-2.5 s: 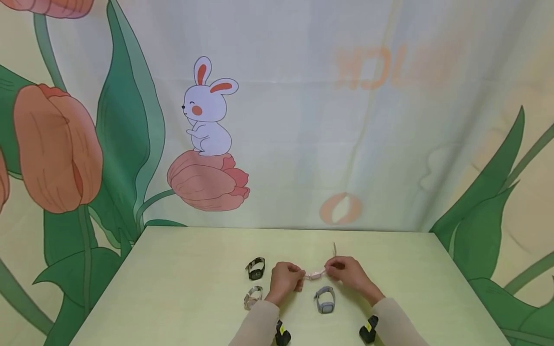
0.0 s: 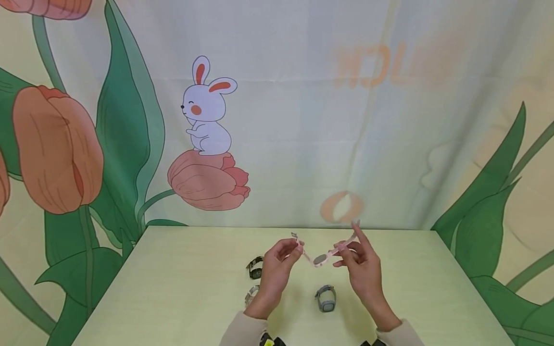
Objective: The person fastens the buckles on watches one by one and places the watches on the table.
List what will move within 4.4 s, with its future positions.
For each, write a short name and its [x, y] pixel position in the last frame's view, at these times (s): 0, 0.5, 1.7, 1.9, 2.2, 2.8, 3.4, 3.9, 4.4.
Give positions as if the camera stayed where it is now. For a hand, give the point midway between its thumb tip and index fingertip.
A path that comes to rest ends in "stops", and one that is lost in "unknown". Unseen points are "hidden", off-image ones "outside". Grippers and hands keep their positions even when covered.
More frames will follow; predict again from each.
pink wristwatch: [319, 259] [319, 258] [314, 268] [316, 272] [317, 275] [319, 274] [315, 273] [311, 274] [309, 279]
left hand: [293, 237] [289, 234] [291, 238] [292, 238] [292, 239] [295, 239] [298, 241] [303, 244] [301, 245]
right hand: [333, 228] [330, 229] [322, 239] [322, 239] [321, 242] [320, 241] [314, 245] [310, 248] [308, 251]

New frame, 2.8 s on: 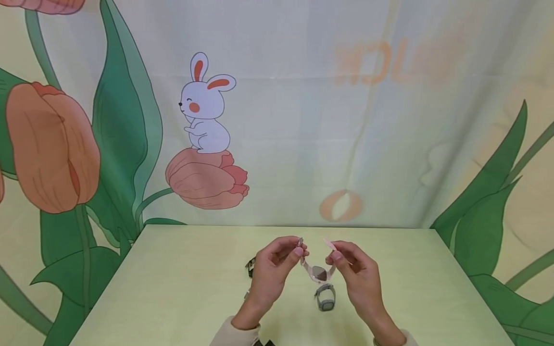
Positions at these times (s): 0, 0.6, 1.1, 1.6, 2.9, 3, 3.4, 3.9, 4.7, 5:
left hand: [295, 238] [298, 240] [303, 244] [300, 244] [298, 244] [299, 246] [299, 247] [298, 246] [305, 250] [305, 252]
right hand: [320, 240] [314, 244] [309, 248] [307, 250] [309, 255] stops

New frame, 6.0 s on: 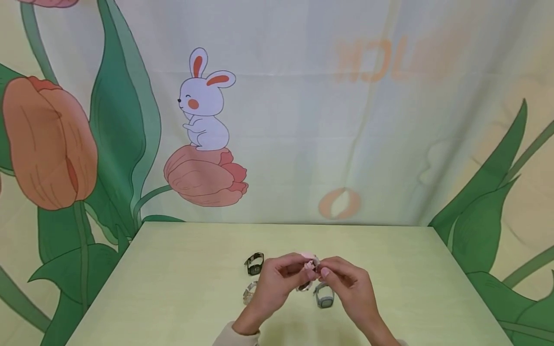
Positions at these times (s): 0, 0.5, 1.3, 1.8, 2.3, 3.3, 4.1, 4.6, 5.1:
pink wristwatch: [310, 269] [312, 268] [310, 271] [311, 270] [314, 270] [316, 274] [302, 278] [301, 277] [309, 276]

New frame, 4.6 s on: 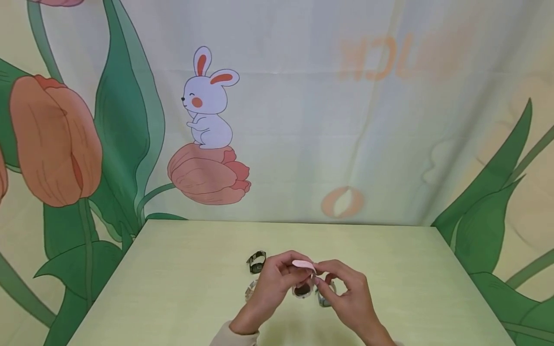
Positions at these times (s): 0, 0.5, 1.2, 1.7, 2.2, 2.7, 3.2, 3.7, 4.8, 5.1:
right hand: [304, 261] [308, 258] [302, 255] [300, 256] [300, 257] [303, 249] [300, 249] [304, 251] [300, 257] [301, 252]

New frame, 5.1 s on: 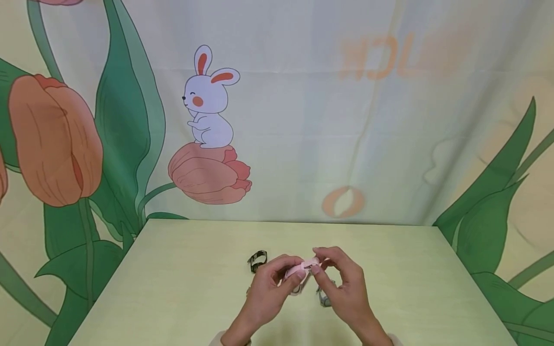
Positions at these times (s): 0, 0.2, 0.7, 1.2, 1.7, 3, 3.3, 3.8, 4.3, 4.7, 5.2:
pink wristwatch: [300, 272] [300, 271] [300, 271] [298, 270] [298, 270] [303, 267] [302, 269] [307, 267] [312, 267] [308, 265] [303, 270]
right hand: [303, 252] [303, 254] [301, 253] [300, 254] [299, 255] [303, 253] [303, 254] [309, 251] [314, 249] [311, 253] [302, 256]

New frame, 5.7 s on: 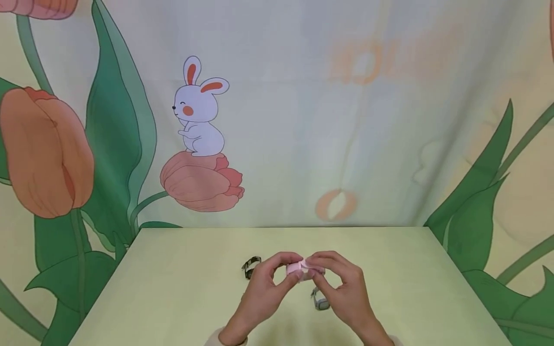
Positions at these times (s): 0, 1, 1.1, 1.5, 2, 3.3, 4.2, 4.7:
pink wristwatch: [301, 268] [296, 272] [296, 272] [292, 274] [293, 274] [303, 276] stops

